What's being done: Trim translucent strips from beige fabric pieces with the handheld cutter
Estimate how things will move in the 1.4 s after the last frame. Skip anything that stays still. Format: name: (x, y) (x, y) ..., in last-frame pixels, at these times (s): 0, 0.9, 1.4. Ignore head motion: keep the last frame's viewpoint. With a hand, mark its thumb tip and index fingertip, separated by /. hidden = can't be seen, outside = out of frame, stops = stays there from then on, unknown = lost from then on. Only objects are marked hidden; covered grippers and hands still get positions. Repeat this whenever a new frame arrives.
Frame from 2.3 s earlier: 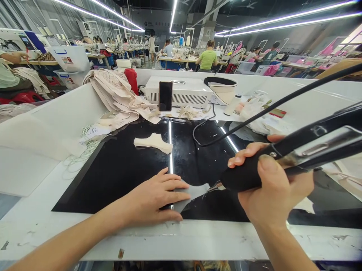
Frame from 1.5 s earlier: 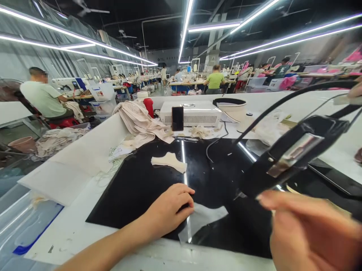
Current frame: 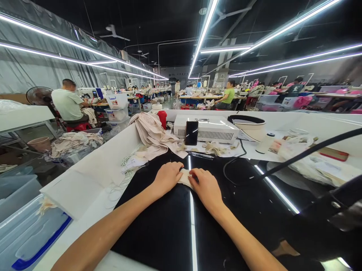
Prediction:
right hand: (188, 176)/(190, 173) outside outside

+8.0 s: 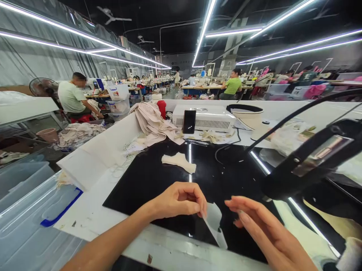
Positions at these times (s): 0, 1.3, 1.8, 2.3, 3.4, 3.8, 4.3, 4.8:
translucent fabric piece: (214, 221) (209, 207) (210, 206) (209, 204) (202, 203) stops
beige fabric piece: hidden outside outside (357, 253) outside (357, 237) (359, 245) (354, 245)
left hand: (206, 210)/(198, 210) (197, 212)/(202, 206) (199, 210)/(200, 204) (197, 213)/(201, 205) outside outside (323, 264)/outside (323, 260)/(333, 264)
right hand: (240, 212)/(231, 203) (334, 254)/(323, 247) (350, 266)/(332, 263) outside outside (354, 216)/(339, 211) outside outside/(355, 270)

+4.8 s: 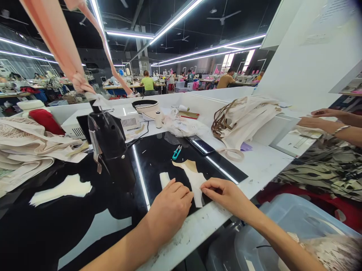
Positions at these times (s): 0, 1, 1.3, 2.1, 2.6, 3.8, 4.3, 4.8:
translucent fabric piece: hidden (195, 194) (197, 193) (196, 168) (203, 138) (113, 245) (96, 250) outside
left hand: (188, 202)/(193, 200) (192, 193)/(197, 202) (194, 193)/(196, 204) (193, 198)/(196, 205) (196, 200)/(196, 206) (106, 240)/(113, 237) (87, 239)/(84, 244) outside
right hand: (203, 188)/(201, 195) (197, 192)/(195, 193) (201, 188)/(197, 194) (200, 156)/(198, 163) (215, 126)/(213, 130) unknown

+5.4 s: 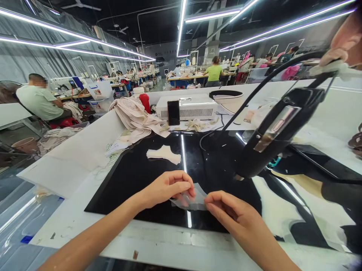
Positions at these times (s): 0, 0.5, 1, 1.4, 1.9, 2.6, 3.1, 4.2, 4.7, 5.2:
translucent fabric piece: (192, 199) (197, 197) (198, 197) (198, 196) (196, 202) (191, 207) (190, 199) (193, 234) (200, 231) (200, 211)
left hand: (196, 185)/(193, 191) (191, 193)/(198, 190) (190, 193)/(198, 190) (190, 191)/(199, 185) (193, 204)/(198, 189) (203, 208)/(194, 208) (188, 183)/(179, 190) (184, 193)/(175, 195) (194, 238)/(189, 233) (205, 202)/(197, 205)
right hand: (207, 202)/(206, 209) (214, 201)/(206, 198) (212, 204)/(206, 202) (213, 204)/(206, 200) (217, 197)/(211, 200) (212, 186)/(202, 169) (198, 214)/(200, 222) (202, 249)/(208, 258) (206, 215)/(199, 223) (203, 198)/(205, 208)

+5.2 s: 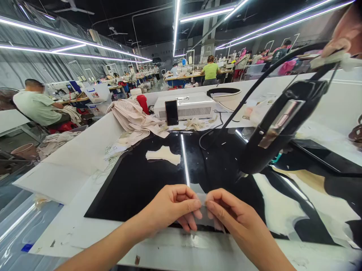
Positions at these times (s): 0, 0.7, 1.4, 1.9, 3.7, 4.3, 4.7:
black handheld cutter: (280, 128) (280, 128) (280, 128) (280, 128) (264, 139) (227, 138) (227, 138)
translucent fabric piece: (203, 212) (199, 197) (198, 198) (198, 197) (211, 206) stops
left hand: (207, 202)/(198, 206) (193, 194)/(188, 197) (189, 196)/(187, 202) (188, 194)/(187, 200) (210, 216)/(204, 209) (211, 213)/(206, 207) (211, 214)/(206, 206)
right hand: (205, 199)/(207, 209) (210, 201)/(204, 196) (210, 201)/(204, 197) (209, 197)/(203, 196) (275, 145)/(262, 117) (214, 148)/(225, 134) (214, 147)/(227, 135)

